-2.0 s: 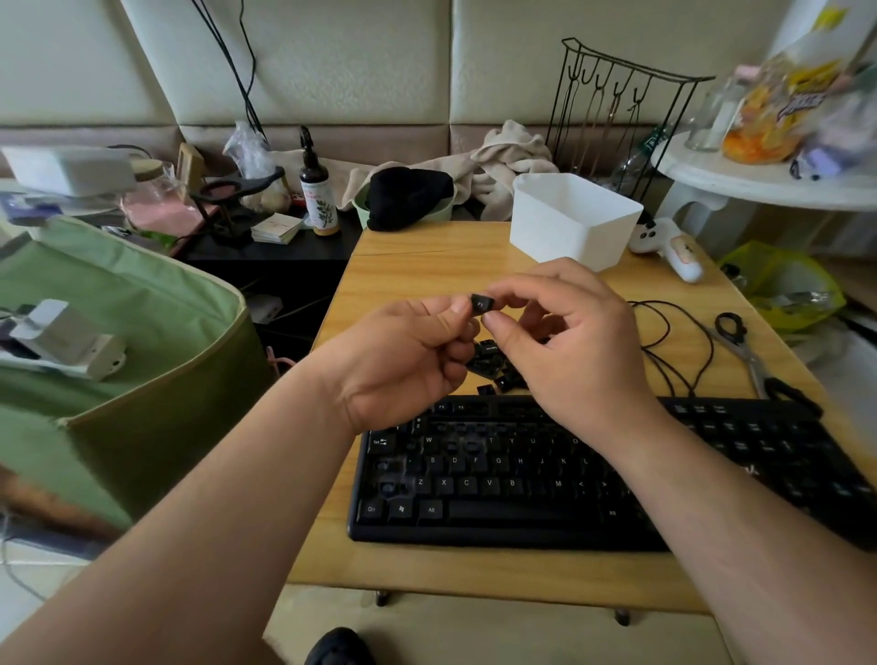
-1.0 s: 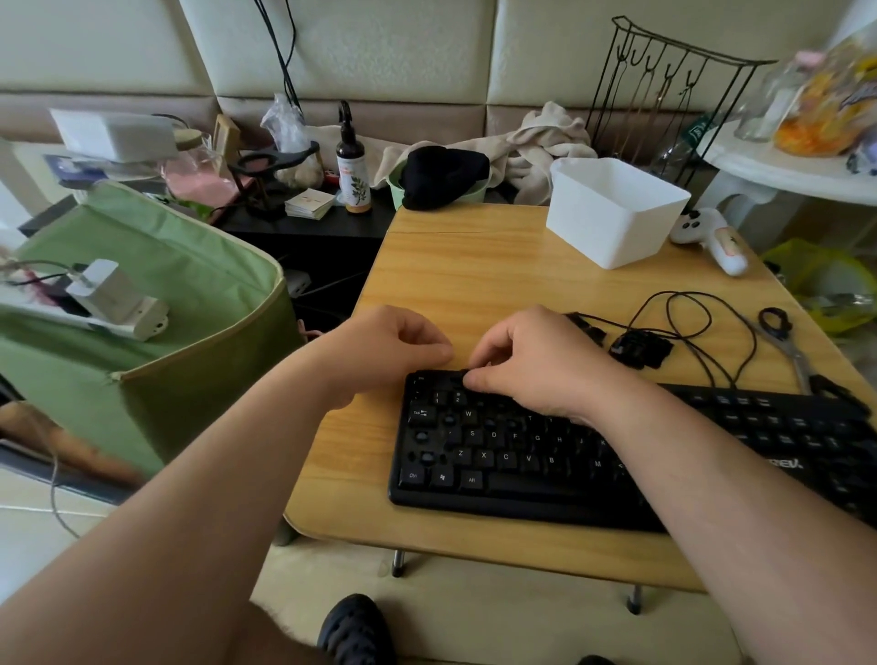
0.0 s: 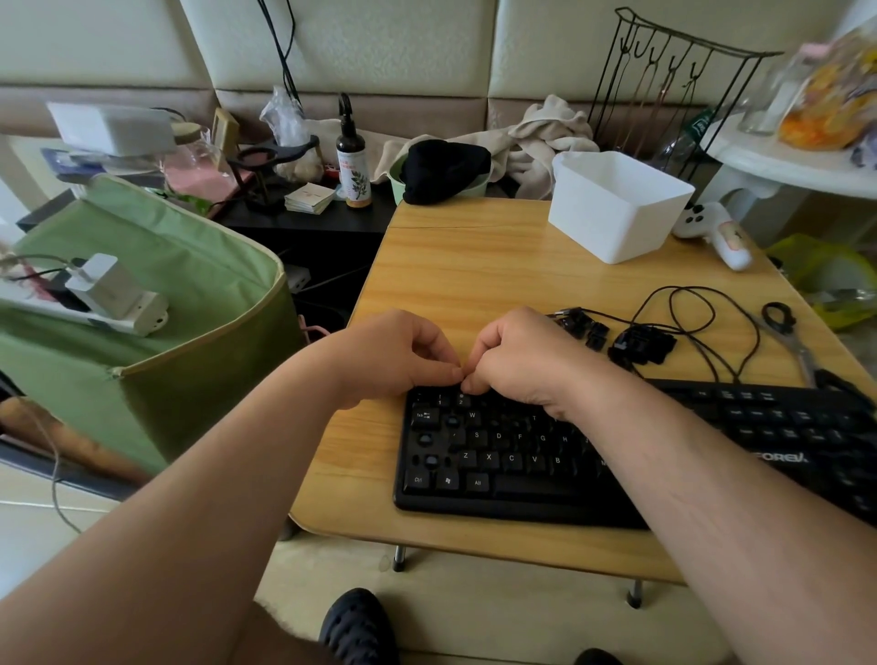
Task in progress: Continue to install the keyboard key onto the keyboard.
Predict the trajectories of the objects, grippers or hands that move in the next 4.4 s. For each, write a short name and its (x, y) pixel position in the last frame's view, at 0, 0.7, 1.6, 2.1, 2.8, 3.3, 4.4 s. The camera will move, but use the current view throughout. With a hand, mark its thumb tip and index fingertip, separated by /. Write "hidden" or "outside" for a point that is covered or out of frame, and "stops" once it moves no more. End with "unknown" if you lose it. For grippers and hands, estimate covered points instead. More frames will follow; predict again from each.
small black keycap: hidden hidden (532, 318) (529, 311) (532, 313) (620, 365) (767, 444)
left hand: (464, 377)/(456, 376) (504, 320)/(510, 302) (519, 321)/(532, 307) (508, 301)/(526, 320) (523, 316)/(523, 329) (604, 372)/(619, 375) (592, 406)/(626, 413)
right hand: (464, 386)/(465, 380) (561, 312)/(564, 311) (539, 320)/(529, 303) (532, 319)/(536, 302) (524, 330)/(522, 296) (620, 377)/(613, 359) (759, 459)/(760, 434)

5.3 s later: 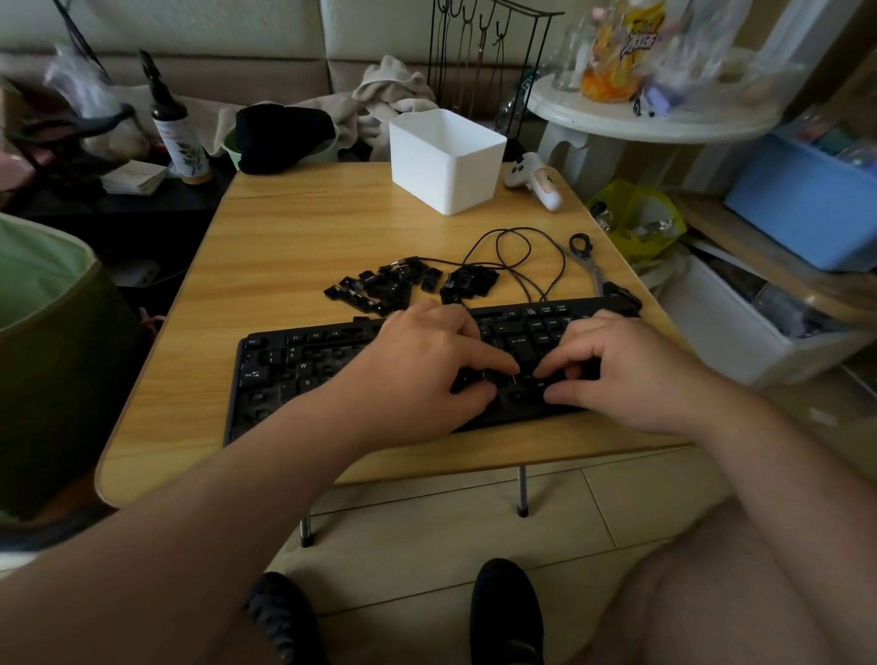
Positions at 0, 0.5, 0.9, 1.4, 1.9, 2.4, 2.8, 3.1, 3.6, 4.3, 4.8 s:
small black keycap: hidden hidden hidden hidden hidden hidden hidden hidden (388, 258) (366, 259) (340, 267)
left hand: (494, 380)/(521, 358) (507, 404)/(537, 361) (509, 421)/(541, 371) (523, 417)/(546, 373) (446, 335)/(462, 329) (357, 287)/(358, 277) (335, 286)/(345, 276) (334, 295)/(341, 283) (378, 259)/(391, 275) (352, 242)/(367, 280) (335, 238)/(324, 298)
right hand: (538, 396)/(529, 375) (537, 395)/(529, 378) (537, 397)/(534, 386) (535, 397)/(530, 391) (534, 374)/(547, 374) (477, 314)/(491, 324) (429, 302)/(441, 313) (406, 298)/(418, 310) (394, 278)/(386, 242) (375, 268)/(369, 234) (336, 273)/(333, 262)

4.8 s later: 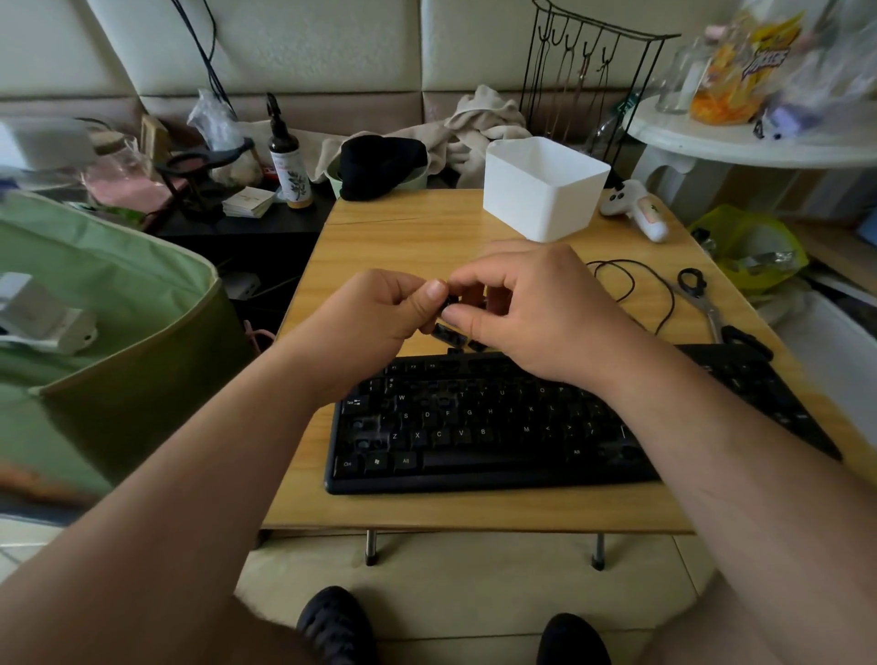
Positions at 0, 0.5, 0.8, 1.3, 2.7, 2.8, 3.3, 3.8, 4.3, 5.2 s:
small black keycap: (449, 304) (455, 352) (449, 374) (449, 380) hidden hidden hidden hidden hidden hidden
wide black Shift keycap: (448, 336) (448, 336) (448, 336) (448, 336) (448, 336) (448, 336) (448, 337) (475, 314) (496, 318) (641, 428)
left hand: (448, 277)/(429, 333) (383, 330)/(391, 324) (386, 371)/(390, 352) (424, 367)/(422, 346) (449, 381)/(443, 332) (450, 383)/(446, 333) (437, 330)/(451, 317) (452, 309)/(466, 324) (470, 308)/(492, 319) (550, 369)/(581, 362)
right hand: (446, 311)/(443, 299) (458, 358)/(455, 351) (446, 378)/(448, 375) (447, 386)/(452, 382) (455, 370)/(450, 373) (456, 375)/(449, 378) (478, 331)/(481, 333) (474, 330)/(463, 299) (497, 333)/(493, 309) (639, 429)/(635, 419)

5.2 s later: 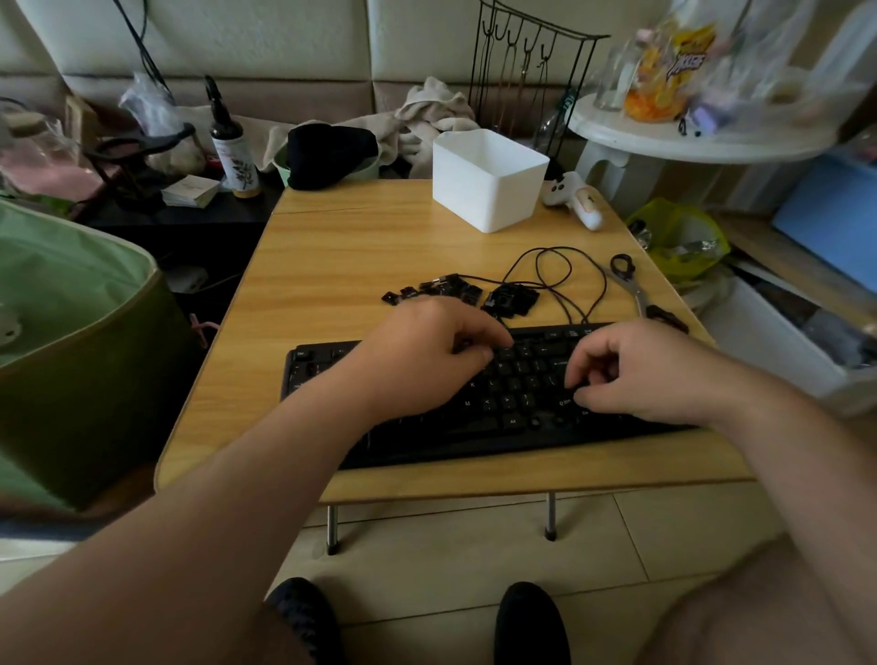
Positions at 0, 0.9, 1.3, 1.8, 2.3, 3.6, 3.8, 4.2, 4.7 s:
wide black Shift keycap: (573, 398) (570, 371) (559, 323) (558, 307) (524, 297) (296, 417) (299, 418) stops
left hand: (487, 345)/(515, 337) (541, 376)/(566, 348) (541, 318)/(554, 299) (529, 322)/(540, 319) (503, 306)/(509, 304) (281, 414)/(270, 409) (291, 412)/(275, 411) (297, 414)/(280, 413) (300, 416)/(292, 414)
right hand: (570, 398)/(565, 389) (586, 387)/(576, 369) (569, 330)/(564, 322) (579, 306)/(560, 303) (546, 283)/(528, 297) (297, 418)/(299, 418) (302, 421)/(312, 430) (308, 419)/(319, 432) (323, 422)/(320, 435)

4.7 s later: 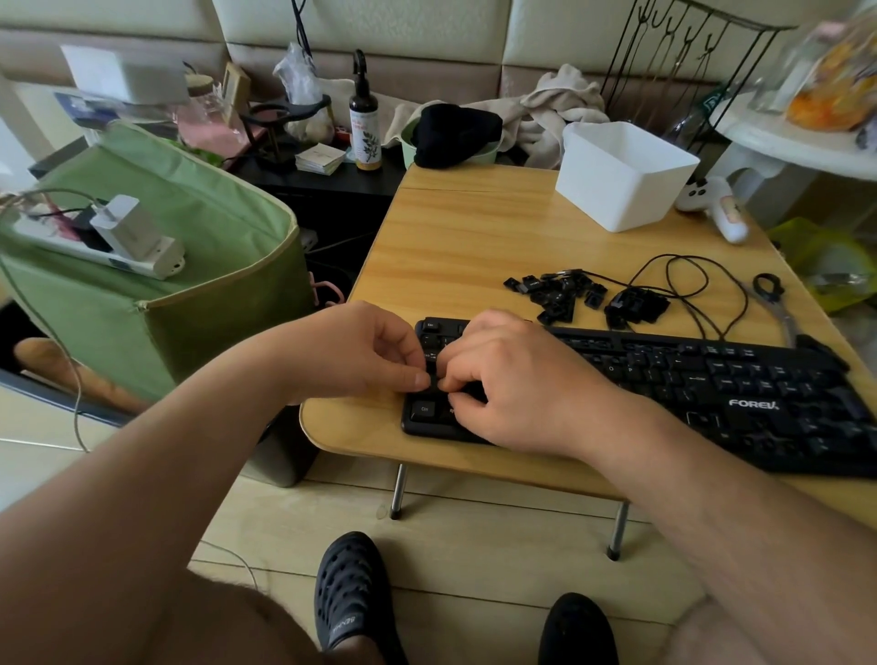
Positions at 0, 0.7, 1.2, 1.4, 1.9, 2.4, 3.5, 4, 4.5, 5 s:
long black Shift keycap: hidden hidden hidden hidden hidden hidden hidden (592, 281) (610, 272) (620, 305)
left hand: (433, 382)/(425, 379) (431, 373)/(425, 374) (434, 379)/(427, 380) (434, 379)/(429, 381) (434, 383)/(429, 382) (435, 372)/(407, 369) (542, 302)/(554, 296) (551, 292)/(560, 283) (581, 292)/(588, 255) (603, 309)/(601, 293)
right hand: (454, 392)/(448, 404) (445, 390)/(442, 397) (451, 389)/(444, 394) (450, 392)/(443, 397) (444, 392)/(438, 398) (487, 373)/(441, 383) (545, 315)/(571, 307) (602, 298)/(601, 294) (628, 266)/(619, 266) (632, 314)/(630, 302)

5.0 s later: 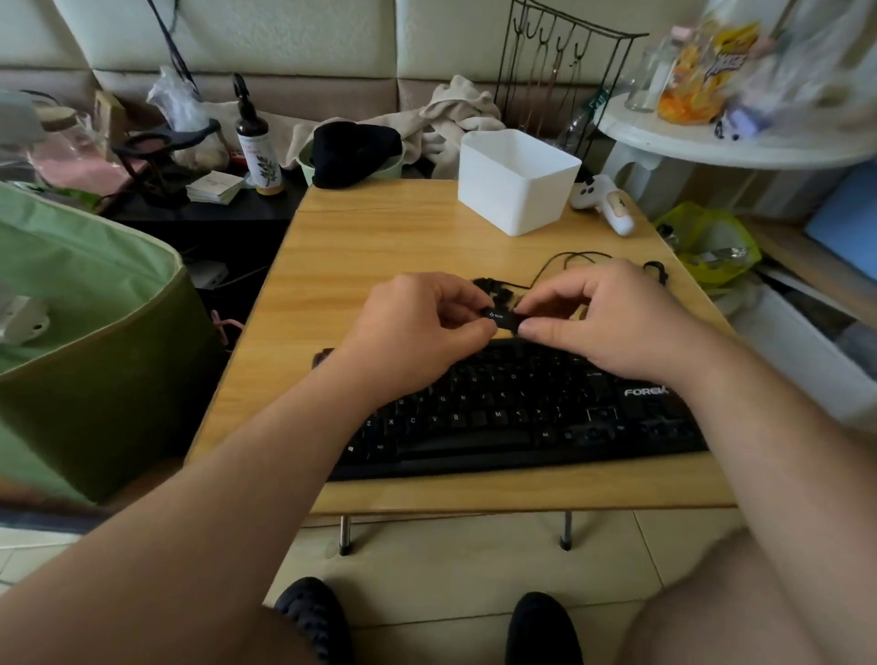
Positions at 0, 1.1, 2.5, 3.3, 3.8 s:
long black Shift keycap: (506, 318) (599, 412) stops
left hand: (492, 323)/(490, 307) (571, 388)/(582, 383) (584, 402)/(581, 395) (589, 395)/(583, 396) (445, 316)/(445, 317)
right hand: (520, 325)/(516, 314) (613, 419)/(602, 405) (605, 401)/(600, 396) (610, 402)/(600, 400) (586, 399)/(614, 401)

